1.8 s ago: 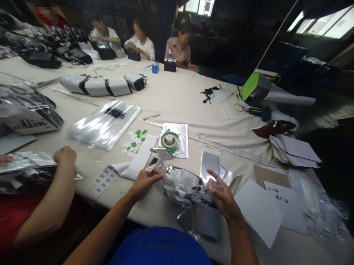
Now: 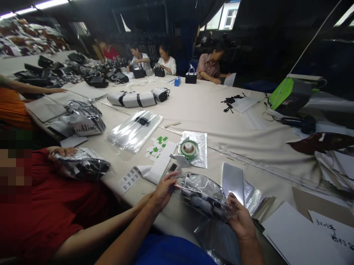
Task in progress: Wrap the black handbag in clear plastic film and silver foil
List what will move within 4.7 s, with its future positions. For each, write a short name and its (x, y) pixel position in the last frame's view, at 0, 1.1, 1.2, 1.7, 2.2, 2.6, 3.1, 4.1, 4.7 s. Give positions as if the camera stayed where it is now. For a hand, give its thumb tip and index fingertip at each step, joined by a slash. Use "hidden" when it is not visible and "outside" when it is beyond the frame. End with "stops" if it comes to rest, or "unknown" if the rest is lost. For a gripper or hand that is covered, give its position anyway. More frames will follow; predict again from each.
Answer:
black handbag in clear plastic wrap with lettered white card: (204, 196) (198, 193) (196, 193) (198, 197) (203, 203) (210, 210) (210, 209) (209, 204) (210, 202)
left hand: (177, 180)/(178, 172) (171, 183)/(175, 176) (171, 184)/(175, 176) (166, 195)/(170, 184) (172, 187)/(174, 192) (202, 200)/(202, 210) (206, 205)/(206, 204) (202, 208)/(208, 201) (204, 203)/(209, 198)
right hand: (229, 198)/(231, 196) (199, 205)/(191, 191) (195, 206)/(189, 190) (196, 217)/(191, 193) (204, 227)/(192, 204) (206, 236)/(192, 212) (203, 232)/(194, 214) (204, 228)/(197, 216) (208, 224)/(198, 206)

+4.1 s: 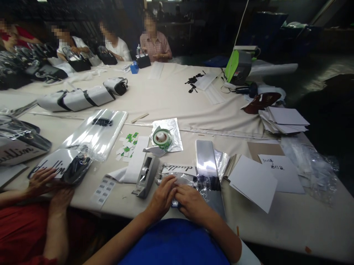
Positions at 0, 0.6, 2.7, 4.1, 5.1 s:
black handbag in clear plastic wrap with lettered white card: (180, 183) (180, 181) (177, 193) (169, 191) (170, 189)
left hand: (174, 189)/(178, 181) (175, 184)/(178, 178) (174, 207)/(180, 200) (172, 208)/(178, 205) (168, 205)/(172, 206)
right hand: (179, 205)/(172, 198) (182, 200)/(170, 189) (200, 206)/(206, 207) (181, 202)/(172, 195) (174, 192)/(171, 194)

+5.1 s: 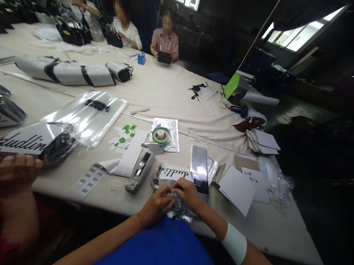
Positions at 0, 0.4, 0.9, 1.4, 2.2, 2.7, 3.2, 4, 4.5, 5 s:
black handbag in clear plastic wrap with lettered white card: (174, 185) (175, 184) (172, 186) (173, 180) (174, 177) (169, 174) (166, 175) (164, 173) (165, 174) (168, 176)
left hand: (173, 201)/(175, 202) (167, 203)/(174, 194) (170, 212)/(178, 202) (172, 193)/(183, 183) (176, 181)/(181, 176) (175, 179)/(176, 178) (173, 181)/(175, 176) (173, 180)/(174, 176) (172, 181)/(175, 176) (172, 182)/(178, 176)
right hand: (177, 190)/(175, 191) (177, 189)/(176, 183) (175, 187)/(180, 176) (177, 176)/(179, 168) (188, 153)/(188, 154) (154, 211)/(154, 217) (128, 178)/(131, 181) unknown

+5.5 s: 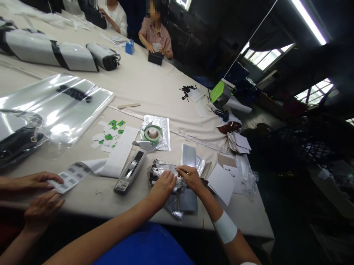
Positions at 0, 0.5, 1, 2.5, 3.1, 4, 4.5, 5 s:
black handbag in clear plastic wrap with lettered white card: (167, 177) (165, 178) (166, 178) (166, 177) (166, 176) (169, 173) (171, 172) (170, 168)
piece of clear tape: (177, 169) (169, 168) hidden hidden hidden hidden hidden hidden
left hand: (172, 183)/(177, 178) (173, 183)/(176, 178) (172, 184)/(177, 179) (171, 182)/(178, 181) (170, 183)/(180, 181) (169, 185)/(176, 167) (149, 194)/(156, 176) (124, 214)/(130, 209)
right hand: (178, 169)/(174, 170) (170, 170)/(167, 167) (172, 171)/(169, 155) (176, 174)/(179, 161) (183, 175)/(179, 162) (186, 181)/(193, 165) (186, 182)/(192, 166) (129, 186)/(129, 185)

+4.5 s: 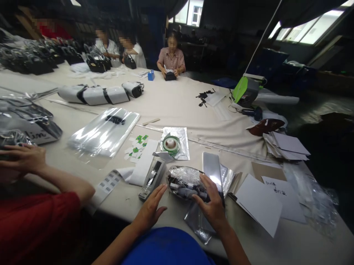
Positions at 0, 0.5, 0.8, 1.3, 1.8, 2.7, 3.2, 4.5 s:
black handbag in clear plastic wrap with lettered white card: (188, 183) (187, 178) (187, 178) (187, 178) (187, 178) (187, 178) (184, 189) (183, 193)
piece of clear tape: hidden hidden hidden (132, 199) (132, 208) (210, 174) (189, 168) hidden
left hand: (162, 205)/(167, 186) (140, 222)/(146, 218) (133, 225)/(138, 221) (127, 226)/(133, 224) (127, 231)/(135, 226) (194, 177)/(198, 169) (187, 191)/(194, 185) (186, 194)/(195, 191)
right hand: (196, 194)/(201, 177) (143, 195)/(146, 194) (140, 188)/(142, 191) (132, 196)/(133, 202) (132, 202)/(134, 208) (214, 176)/(212, 176) (191, 169)/(188, 169) (190, 186)/(191, 176)

